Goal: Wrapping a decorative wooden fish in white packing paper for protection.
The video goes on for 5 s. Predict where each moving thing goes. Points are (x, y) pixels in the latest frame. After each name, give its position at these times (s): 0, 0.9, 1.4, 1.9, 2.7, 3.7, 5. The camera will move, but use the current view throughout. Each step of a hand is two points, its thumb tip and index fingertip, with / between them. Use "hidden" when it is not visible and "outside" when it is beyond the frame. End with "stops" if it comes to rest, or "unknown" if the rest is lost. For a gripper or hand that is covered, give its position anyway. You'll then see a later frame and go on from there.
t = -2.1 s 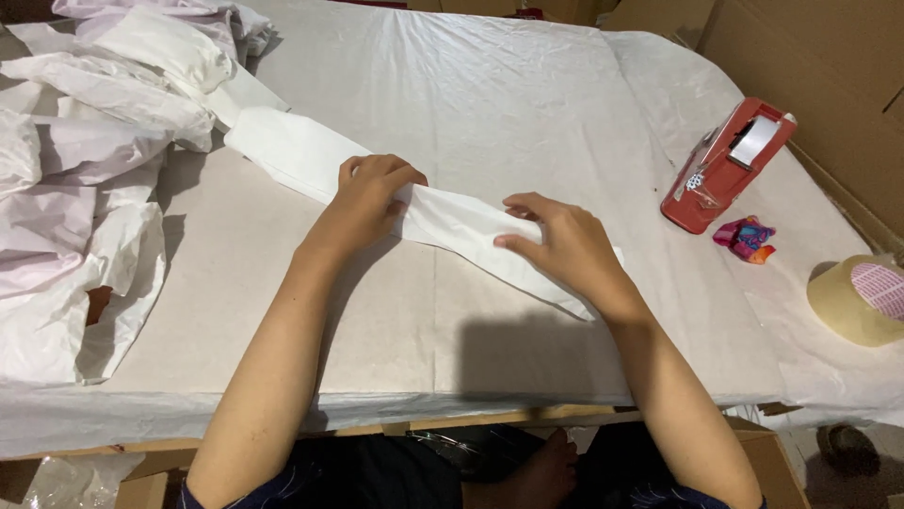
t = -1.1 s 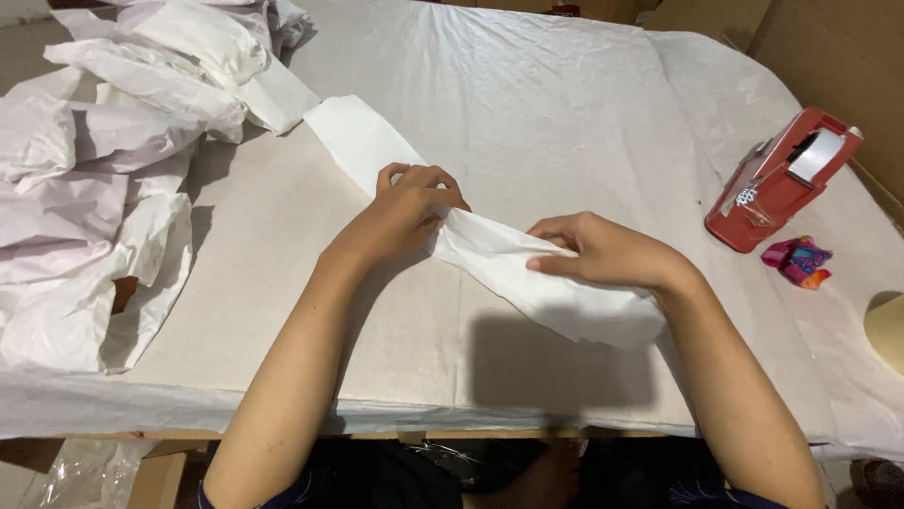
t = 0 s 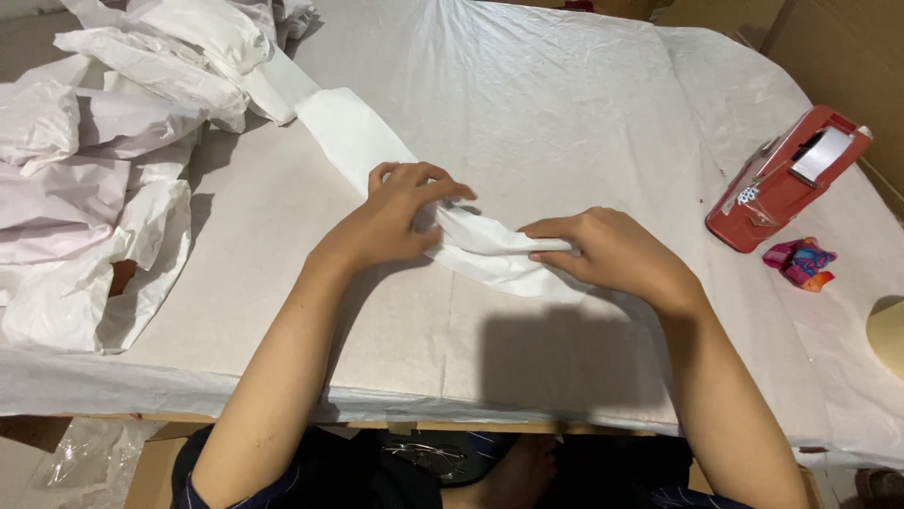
white paper-wrapped wooden fish: (452, 235) (464, 239) (448, 214) (444, 213) (440, 212) (432, 214) (428, 251)
left hand: (438, 237)/(467, 200) (464, 269)/(476, 203) (432, 219)/(425, 156) (425, 196)/(418, 172) (416, 248)/(411, 170) (409, 211)/(408, 174) (420, 251)/(436, 213)
right hand: (536, 265)/(520, 244) (545, 245)/(537, 229) (487, 241)/(509, 166) (482, 269)/(498, 175) (483, 242)/(501, 165) (521, 232)/(521, 202) (497, 334)/(506, 336)

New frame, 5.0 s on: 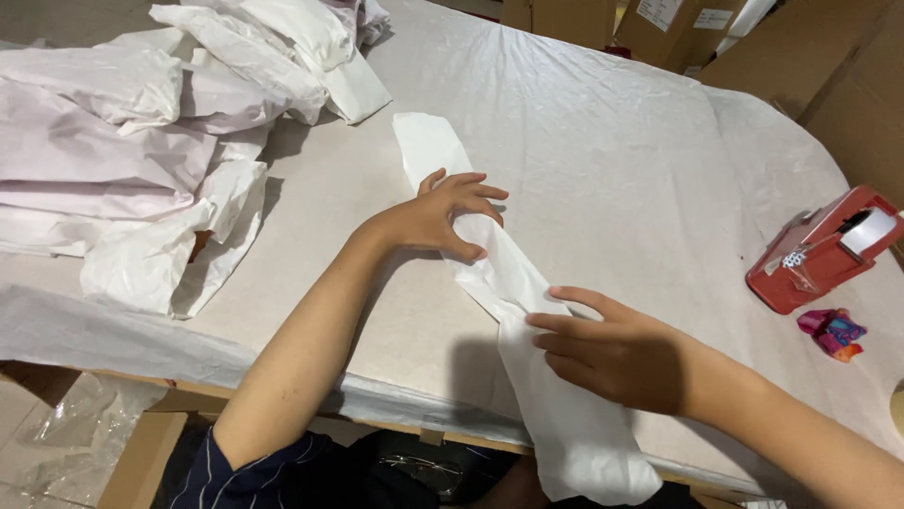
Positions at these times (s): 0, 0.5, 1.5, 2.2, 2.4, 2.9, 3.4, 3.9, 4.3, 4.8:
white paper-wrapped wooden fish: (494, 266) (499, 268) (500, 253) (505, 254) (503, 254) (504, 253) (519, 259) (508, 258) (498, 248) (494, 250)
left hand: (483, 264)/(502, 231) (481, 259)/(502, 233) (476, 248)/(486, 217) (483, 244)/(505, 216) (486, 245)/(506, 220) (492, 248)/(508, 222) (530, 295)/(510, 232) (523, 300)/(512, 240) (503, 288)/(510, 216) (490, 252)/(497, 216)
right hand: (557, 356)/(565, 359) (655, 412)/(570, 369) (604, 365)/(589, 340) (583, 322)/(610, 336) (593, 313)/(615, 320) (609, 304)/(623, 248) (591, 331)/(582, 279) (574, 295)/(515, 302) (531, 305)/(539, 311) (549, 310)/(520, 319)

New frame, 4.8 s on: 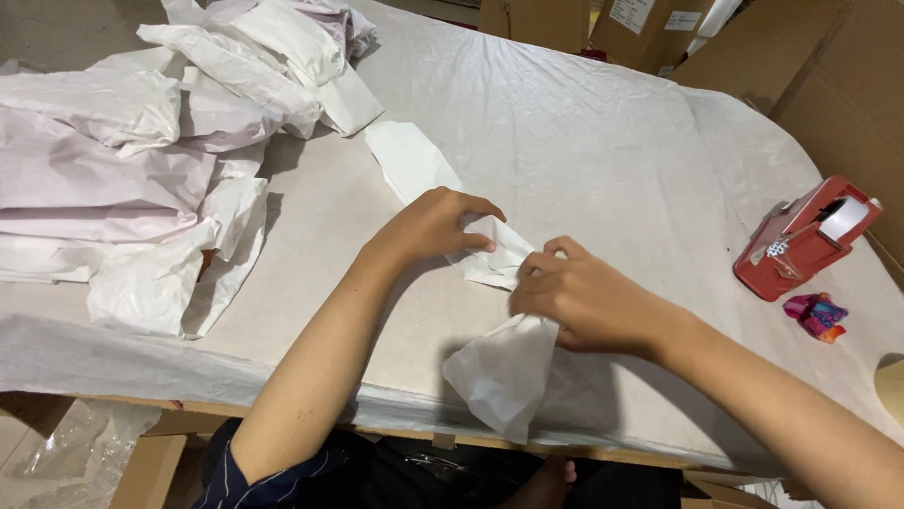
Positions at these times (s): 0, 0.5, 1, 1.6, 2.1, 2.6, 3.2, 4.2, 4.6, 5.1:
white paper-wrapped wooden fish: (494, 252) (479, 243) (479, 231) (475, 226) (476, 209) (502, 159) (506, 180) (538, 205) (547, 199) (547, 217)
left hand: (491, 253)/(495, 218) (494, 254)/(496, 220) (505, 286)/(497, 226) (472, 228)/(480, 183) (484, 203)/(480, 152) (516, 182)/(464, 137) (490, 182)/(481, 138) (519, 209)/(526, 170) (526, 205)/(520, 154) (536, 261)/(525, 185)
right hand: (551, 307)/(523, 317) (493, 293)/(501, 275) (510, 259)/(520, 241) (521, 243)/(527, 226) (531, 206)/(532, 200) (552, 198)/(546, 200) (510, 238)/(528, 173) (525, 225)/(610, 166) (534, 225)/(567, 189) (562, 217)/(565, 196)

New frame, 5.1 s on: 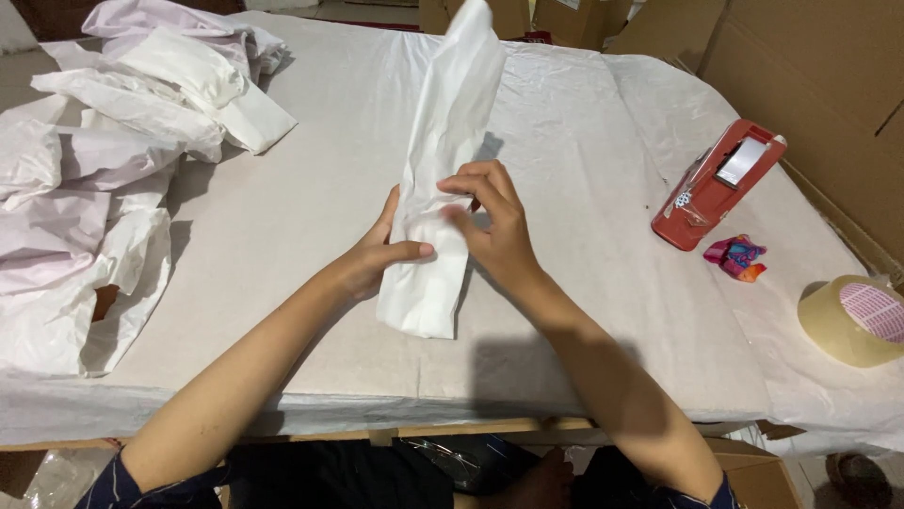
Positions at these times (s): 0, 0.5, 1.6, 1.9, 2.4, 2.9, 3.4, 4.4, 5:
white paper-wrapped wooden fish: (435, 209) (455, 223) (448, 213) (442, 189) (445, 191) (484, 221) (489, 232) (488, 229) (483, 218)
left hand: (433, 254)/(423, 180) (437, 266)/(450, 199) (459, 232)/(458, 195) (448, 214)/(443, 179) (440, 214)/(443, 183) (469, 249)/(476, 211) (467, 249)/(478, 221) (469, 246)/(482, 236) (441, 233)/(469, 242)
right hand: (438, 208)/(441, 187) (463, 197)/(473, 199) (500, 179)/(446, 190) (434, 209)/(492, 138) (495, 184)/(480, 134) (508, 155)/(528, 132) (566, 125)/(593, 108) (555, 148)/(576, 136) (577, 152)/(616, 94)

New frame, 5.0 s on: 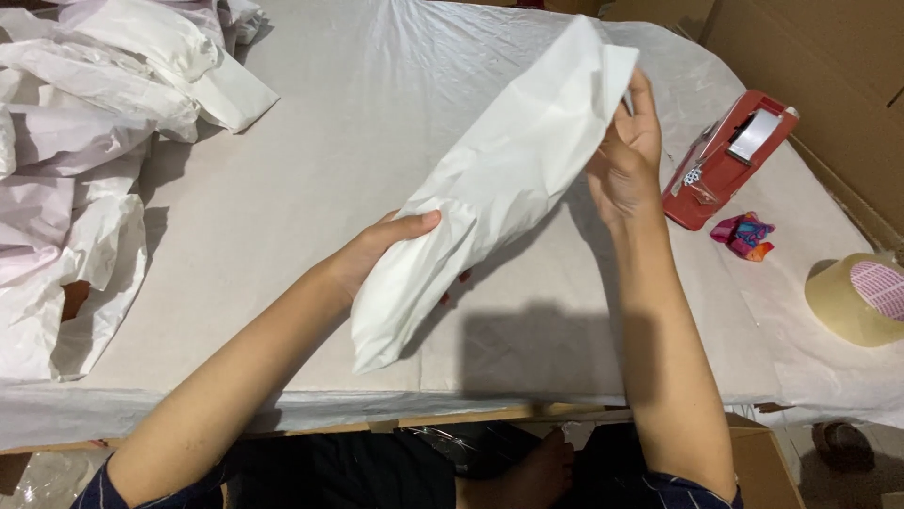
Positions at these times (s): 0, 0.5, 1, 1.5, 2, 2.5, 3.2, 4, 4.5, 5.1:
white paper-wrapped wooden fish: (483, 201) (493, 255) (477, 243) (477, 237) (448, 195) (444, 210) (409, 226) (412, 254) (408, 212) (485, 219)
left hand: (439, 220)/(469, 227) (446, 257)/(471, 271) (463, 256)/(476, 261) (446, 238)/(489, 252) (425, 188)/(477, 215) (428, 194)/(464, 222) (390, 223)/(402, 246) (383, 256)/(381, 269) (390, 220)/(406, 226) (482, 236)/(488, 220)
right hand: (587, 127)/(626, 62) (679, 223)/(638, 180) (595, 132)/(612, 141) (662, 209)/(624, 166) (526, 209)/(584, 111) (515, 185)/(480, 169) (525, 214)/(510, 209) (523, 208)/(536, 193) (576, 130)/(591, 88) (517, 157)/(547, 113)

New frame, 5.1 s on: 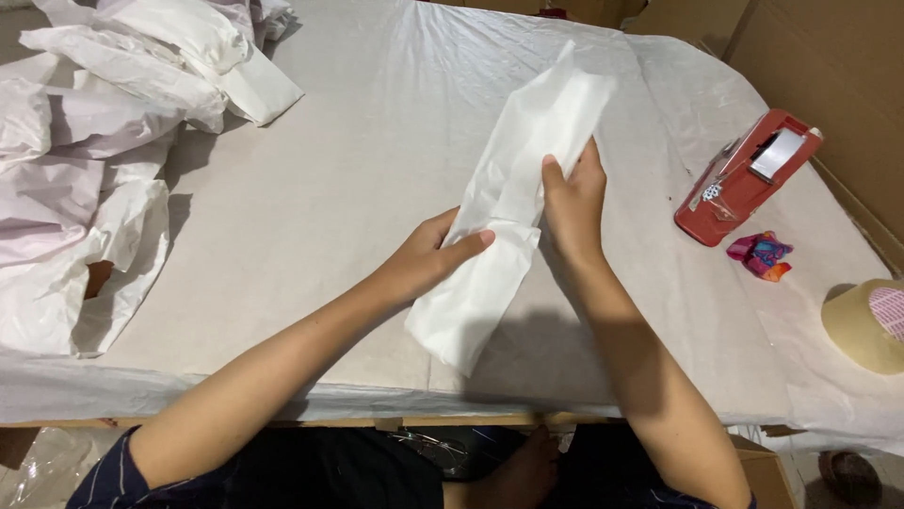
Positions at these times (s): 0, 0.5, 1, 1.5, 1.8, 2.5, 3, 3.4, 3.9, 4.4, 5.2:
white paper-wrapped wooden fish: (503, 219) (501, 237) (504, 240) (508, 231) (509, 232) (474, 257) (460, 242) (451, 229) (458, 211) (464, 212) (437, 187)
left hand: (501, 235)/(507, 220) (503, 243)/(507, 231) (508, 242)/(513, 237) (505, 238)/(511, 244) (508, 233)/(511, 234) (496, 225)/(495, 206) (482, 193)/(475, 175) (423, 164)/(446, 180) (459, 181)/(461, 194) (468, 209)/(472, 193) (432, 188)/(436, 162)
right hand: (538, 161)/(570, 119) (578, 124)/(532, 120) (539, 136)/(515, 130) (564, 133)/(528, 118) (510, 171)/(510, 126) (500, 213)/(459, 168) (482, 210)/(465, 183) (453, 227)/(432, 198) (480, 219)/(438, 203) (471, 215)/(512, 126) (786, 155)/(780, 180)

